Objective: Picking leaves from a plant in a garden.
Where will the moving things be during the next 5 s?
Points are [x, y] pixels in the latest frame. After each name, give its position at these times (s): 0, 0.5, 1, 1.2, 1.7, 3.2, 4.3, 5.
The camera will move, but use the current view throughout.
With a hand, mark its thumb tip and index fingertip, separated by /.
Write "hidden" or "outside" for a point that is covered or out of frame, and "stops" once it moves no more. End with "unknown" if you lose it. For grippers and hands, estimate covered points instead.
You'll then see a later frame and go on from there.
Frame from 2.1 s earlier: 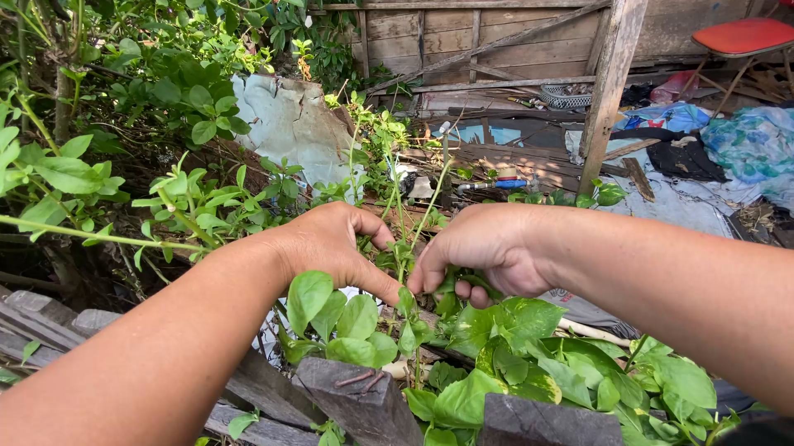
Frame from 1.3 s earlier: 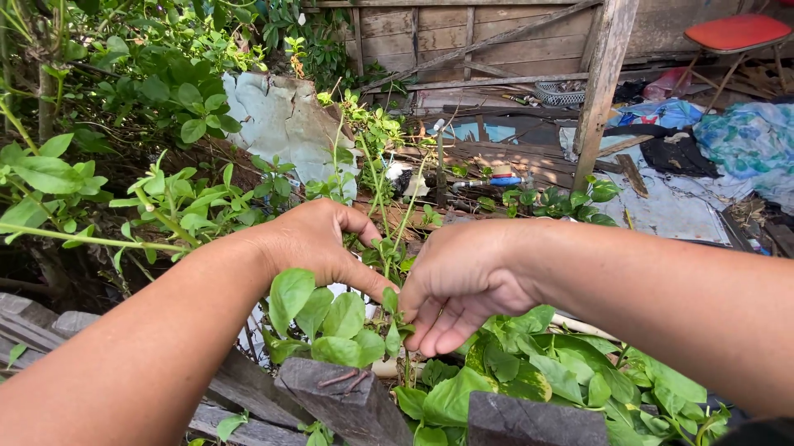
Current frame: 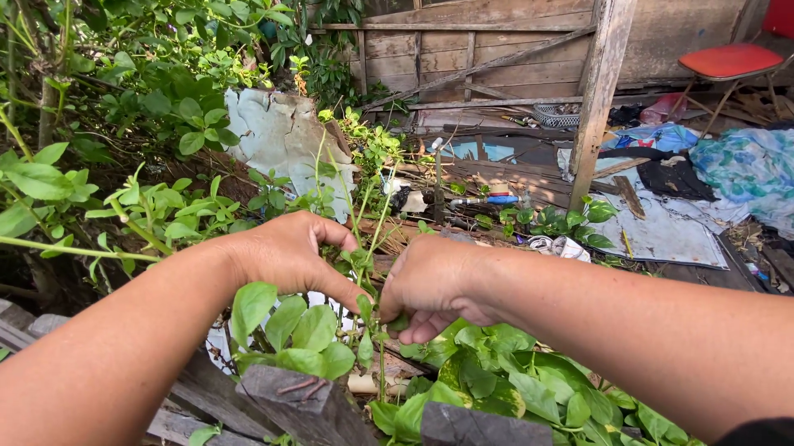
right hand: [381, 318]/[385, 317] [411, 318]/[394, 329] [376, 297]/[375, 290] [381, 304]/[379, 301] [394, 316]/[385, 310] [392, 274]/[388, 270] [379, 267]/[377, 261] [376, 308]/[382, 327]

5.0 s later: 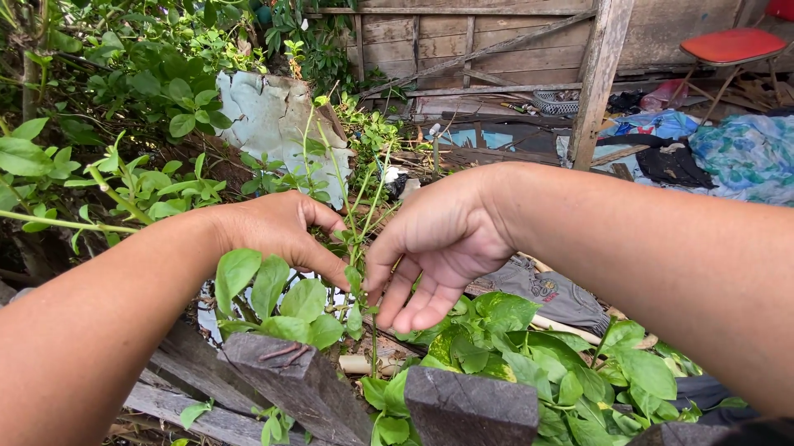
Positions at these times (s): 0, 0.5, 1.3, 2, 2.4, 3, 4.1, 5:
sprig with broad oval leaves: [283, 307] [283, 307] [283, 307] [283, 307] [283, 307] [283, 307] [368, 305] [364, 299]
left hand: [342, 287]/[338, 267] [346, 284]/[336, 267] [345, 284]/[340, 262] [352, 287]/[334, 267] [356, 289]/[332, 265] [351, 289]/[333, 267] [353, 288]/[337, 265] [345, 327]/[353, 312]
right hand: [370, 286]/[376, 306] [369, 307]/[366, 318] [377, 311]/[376, 324] [398, 327]/[392, 326] [411, 321]/[377, 325] [375, 254]/[375, 257] [404, 266]/[398, 267] [398, 258]/[397, 263]

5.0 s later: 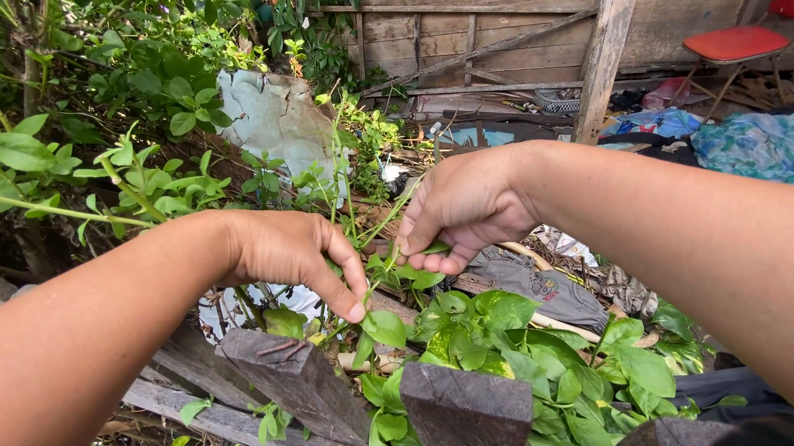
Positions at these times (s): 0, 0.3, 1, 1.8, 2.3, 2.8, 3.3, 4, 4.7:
handful of picked green leaves: [434, 248] [445, 255] [433, 233] [437, 257] [439, 273] [412, 283] [419, 283] [419, 276] [412, 273]
left hand: [352, 323]/[359, 308] [356, 313]/[361, 303] [353, 324]/[356, 304] [343, 333]/[352, 315] [336, 330]/[348, 317] [335, 326]/[349, 314] [338, 329]/[353, 314] [343, 322]/[354, 310] [340, 328]/[356, 315]
right hand: [404, 254]/[403, 259] [419, 268]/[410, 274] [401, 249]/[387, 244] [393, 295]/[394, 286] [403, 280]/[394, 281] [385, 285]/[386, 281] [391, 296]/[371, 293] [394, 292]/[382, 294] [396, 278]/[380, 280]

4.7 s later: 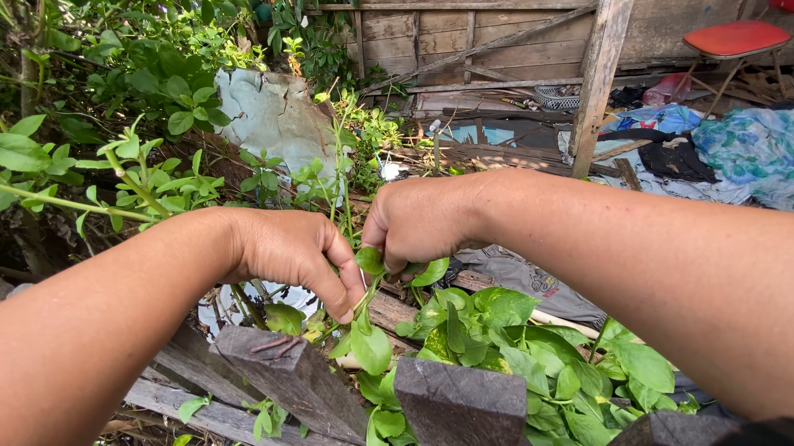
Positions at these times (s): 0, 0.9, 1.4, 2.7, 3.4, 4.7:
handful of picked green leaves: [412, 270] [433, 232] [445, 211] hidden hidden [407, 308]
left hand: [340, 325]/[356, 312] [340, 320]/[354, 305] [340, 321]/[351, 306] [354, 322]/[360, 309] [356, 319]/[363, 303] [355, 298]/[357, 295]
right hand: [396, 275]/[379, 277] [400, 275]/[383, 273] [412, 212]/[404, 228] [420, 285]/[411, 285] [410, 299]/[392, 301] [377, 307]/[375, 312]

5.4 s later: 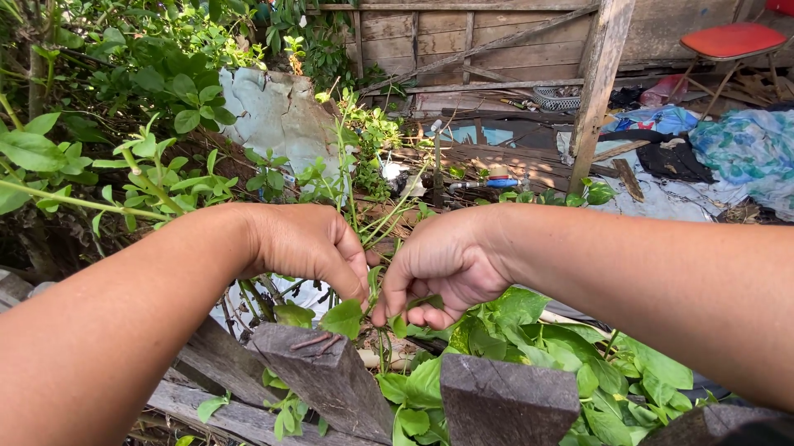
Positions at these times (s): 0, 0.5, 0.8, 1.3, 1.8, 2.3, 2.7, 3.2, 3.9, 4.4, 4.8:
sprig with broad oval leaves: [362, 307] [354, 302] [357, 306] [356, 305] [355, 298] [346, 297] [344, 307] [343, 309] [343, 309] [348, 310] [337, 305]
handful of picked green leaves: [419, 306] [409, 311] [397, 305] [399, 305] [393, 306] [502, 253] hidden hidden hidden hidden hidden
left hand: [357, 304]/[354, 300] [348, 288]/[355, 289] [353, 293]/[358, 290] [355, 293]/[359, 290] [356, 282]/[359, 283] [349, 283]/[346, 285] [347, 285]/[342, 287] [353, 288]/[343, 291] [356, 294]/[348, 295] [362, 302]/[357, 297] [394, 274]/[373, 292]
right hand: [389, 311]/[381, 312] [348, 287]/[371, 313] [366, 307]/[368, 299] [376, 307]/[372, 300] [368, 290]/[364, 287] [449, 248]/[457, 251] [484, 343]/[466, 326] [510, 301]/[502, 298] [428, 332]/[416, 331] [441, 242]/[445, 244] [444, 248]/[458, 249]

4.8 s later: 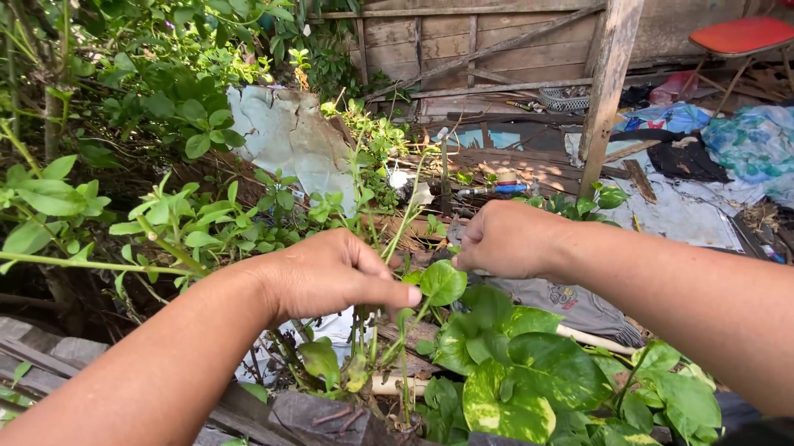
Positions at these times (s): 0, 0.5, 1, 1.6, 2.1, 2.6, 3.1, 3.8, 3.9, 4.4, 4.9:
sprig with broad oval leaves: [360, 347] [347, 361] stops
slender shoot with small leaves: hidden [293, 223] [293, 223] [288, 209] [293, 205] [304, 202] [378, 227] [381, 226] [382, 226] [389, 226] [396, 229]
left hand: [412, 302]/[391, 320] [174, 134]/[161, 147] [259, 241]/[256, 232] [256, 193]/[244, 195] [260, 191]/[258, 198] [291, 214]/[285, 204] [357, 213]/[366, 231] [376, 253]/[365, 261] [376, 253]/[366, 260] [377, 258]/[367, 266] [383, 265]/[381, 266]
right hand: [459, 269]/[474, 269] [454, 273]/[480, 272] [457, 272]/[472, 268] [417, 275]/[427, 277] [385, 76]/[362, 86] [331, 207]/[313, 185] [412, 166]/[413, 169] [406, 175]/[398, 180] [410, 173]/[403, 181] [425, 196]/[405, 195] [438, 129]/[420, 160]

